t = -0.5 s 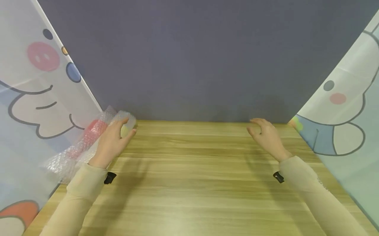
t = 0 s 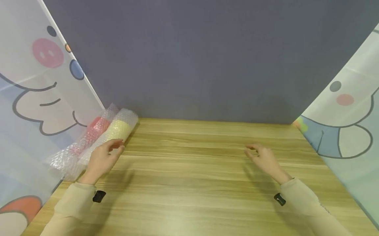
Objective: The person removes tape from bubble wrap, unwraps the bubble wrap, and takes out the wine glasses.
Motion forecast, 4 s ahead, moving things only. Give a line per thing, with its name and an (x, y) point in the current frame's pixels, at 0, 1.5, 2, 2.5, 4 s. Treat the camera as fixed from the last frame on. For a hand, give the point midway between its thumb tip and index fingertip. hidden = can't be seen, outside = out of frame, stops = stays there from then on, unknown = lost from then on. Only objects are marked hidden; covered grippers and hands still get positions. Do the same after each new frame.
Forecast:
yellow wine glass in bubble wrap: (113, 137) (118, 139) (122, 141) (135, 143) (164, 152)
left hand: (118, 144) (103, 141) (108, 141) (121, 142) (155, 149)
right hand: (248, 150) (237, 155) (235, 155) (234, 156) (189, 149)

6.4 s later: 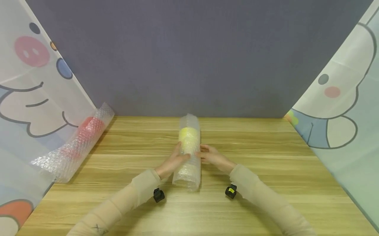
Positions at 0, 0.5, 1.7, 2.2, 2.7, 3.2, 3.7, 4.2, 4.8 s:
yellow wine glass in bubble wrap: (189, 151) (197, 152) (206, 157) (207, 157) (208, 157) (210, 158) stops
left hand: (184, 149) (192, 151) (203, 157) (197, 142) (205, 139) (209, 141) (211, 140) stops
right hand: (196, 151) (204, 152) (217, 156) (221, 155) (225, 151) (219, 143) (208, 139) (206, 142) (209, 144)

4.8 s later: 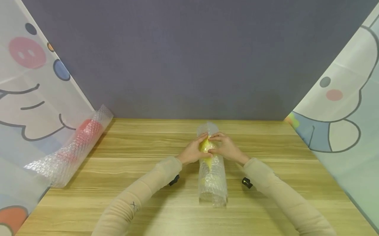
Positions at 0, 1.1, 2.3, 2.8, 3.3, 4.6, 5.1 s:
right hand: (208, 147) (210, 152) (212, 152) stops

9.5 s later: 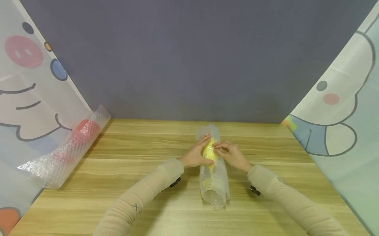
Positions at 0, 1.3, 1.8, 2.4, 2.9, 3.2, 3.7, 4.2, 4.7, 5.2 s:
right hand: (214, 152) (214, 152) (214, 150) (213, 151) (215, 151) (220, 151) (227, 152) (237, 155) (244, 156) (253, 145)

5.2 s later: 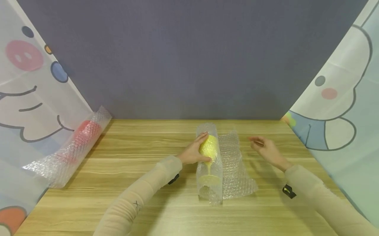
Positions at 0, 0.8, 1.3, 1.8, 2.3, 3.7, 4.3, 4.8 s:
yellow wine glass in bubble wrap: (210, 163) (210, 162) (208, 161) (204, 160) (203, 159) (201, 159) (199, 159) (196, 158)
right hand: (252, 142) (227, 164) stops

